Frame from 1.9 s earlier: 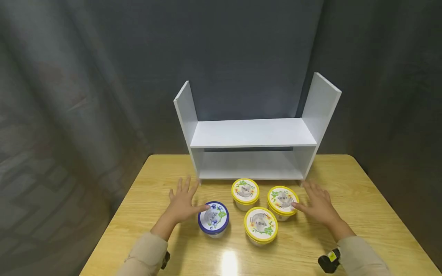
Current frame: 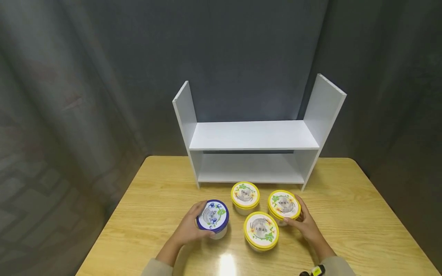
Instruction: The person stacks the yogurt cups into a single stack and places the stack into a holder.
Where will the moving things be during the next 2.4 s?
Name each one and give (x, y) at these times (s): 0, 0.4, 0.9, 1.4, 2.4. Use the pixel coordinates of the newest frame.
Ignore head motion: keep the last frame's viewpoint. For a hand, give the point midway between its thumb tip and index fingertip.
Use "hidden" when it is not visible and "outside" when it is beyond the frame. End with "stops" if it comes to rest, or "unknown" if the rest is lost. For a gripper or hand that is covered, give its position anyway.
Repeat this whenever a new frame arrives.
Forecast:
yogurt cup with blue lid: (213, 219) (220, 207) (233, 197) (248, 193) hidden
left hand: (213, 219) (218, 208) (231, 197) (247, 190) unknown

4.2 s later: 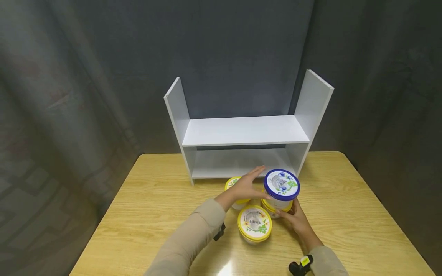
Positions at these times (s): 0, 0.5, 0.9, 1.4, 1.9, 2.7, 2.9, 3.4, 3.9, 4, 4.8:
yogurt cup with yellow lid: (235, 189) (235, 189) (235, 189) (239, 192) (240, 192) (239, 192) (238, 192) (239, 187) (242, 183) (244, 181) (247, 170)
left hand: (273, 183) (256, 183) (245, 185) (239, 189) (238, 191) (238, 192) (237, 191) (238, 187) (242, 181) (243, 179) (247, 168)

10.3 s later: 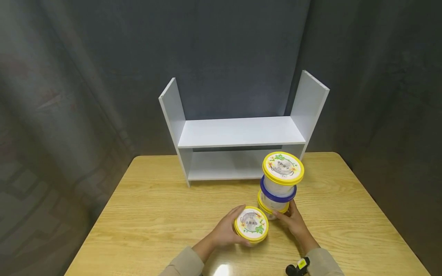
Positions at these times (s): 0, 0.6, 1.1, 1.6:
yogurt cup with yellow lid: (251, 225) (249, 218) (248, 207) (252, 201)
left hand: (251, 226) (248, 217) (246, 206) (247, 199)

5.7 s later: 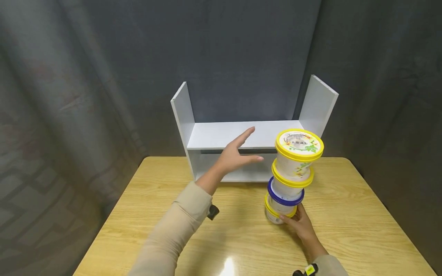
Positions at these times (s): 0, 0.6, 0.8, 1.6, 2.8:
left hand: (262, 142) (227, 139) (216, 138) (186, 133) (181, 125)

